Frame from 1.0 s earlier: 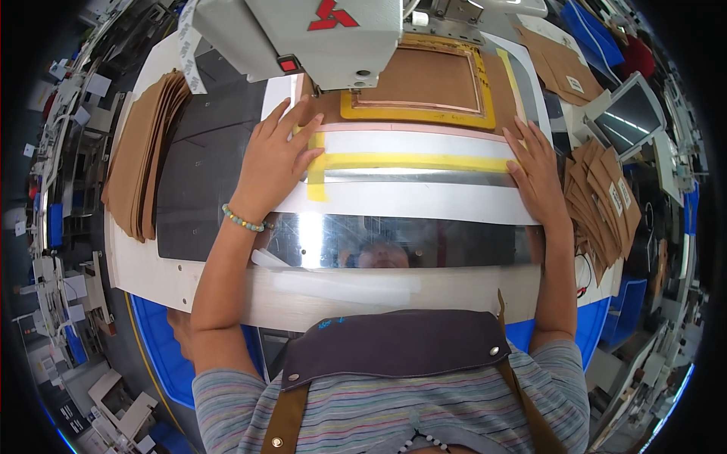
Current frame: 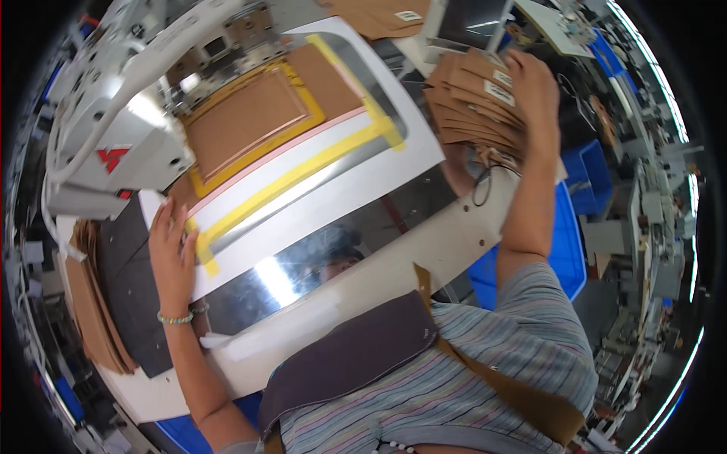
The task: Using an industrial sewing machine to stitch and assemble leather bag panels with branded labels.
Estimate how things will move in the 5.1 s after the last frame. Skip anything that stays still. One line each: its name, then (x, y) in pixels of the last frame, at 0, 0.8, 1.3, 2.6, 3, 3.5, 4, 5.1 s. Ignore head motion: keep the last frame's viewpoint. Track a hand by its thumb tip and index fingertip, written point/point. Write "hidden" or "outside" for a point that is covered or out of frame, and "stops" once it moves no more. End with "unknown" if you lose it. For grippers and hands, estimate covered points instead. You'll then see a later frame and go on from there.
brown leather panel with white brand label: (503, 79) (242, 117) (248, 119) (242, 118) (247, 117) (245, 133) (258, 152) (267, 170)
left hand: (191, 233)/(184, 207) (189, 178)/(187, 167) (202, 165)/(210, 145) (188, 171)/(185, 152) (191, 162)/(192, 144) (182, 174)/(180, 155) (182, 208)/(183, 195) (237, 215)/(234, 183)
right hand: (503, 61)/(504, 55) (247, 105)/(243, 101) (238, 139)/(232, 136) (235, 151)/(212, 162) (237, 153)/(218, 160) (225, 146)/(206, 143) (237, 163)/(216, 163) (322, 138)/(302, 122)

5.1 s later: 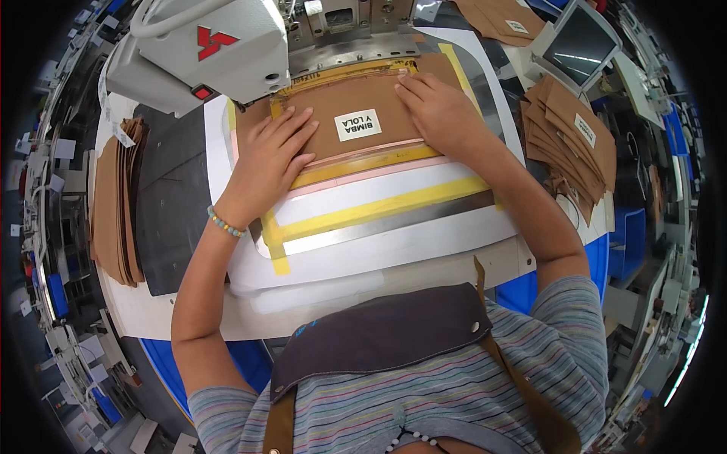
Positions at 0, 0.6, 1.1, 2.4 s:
brown leather panel with white brand label: (356, 120) (341, 122) (317, 127) (246, 150)
left hand: (305, 156)/(313, 124) (316, 149)/(315, 119) (324, 148)/(322, 118) (283, 149)/(285, 125)
right hand: (414, 109)/(399, 88) (415, 104)/(393, 86) (391, 107)/(369, 92) (337, 128)/(315, 118)

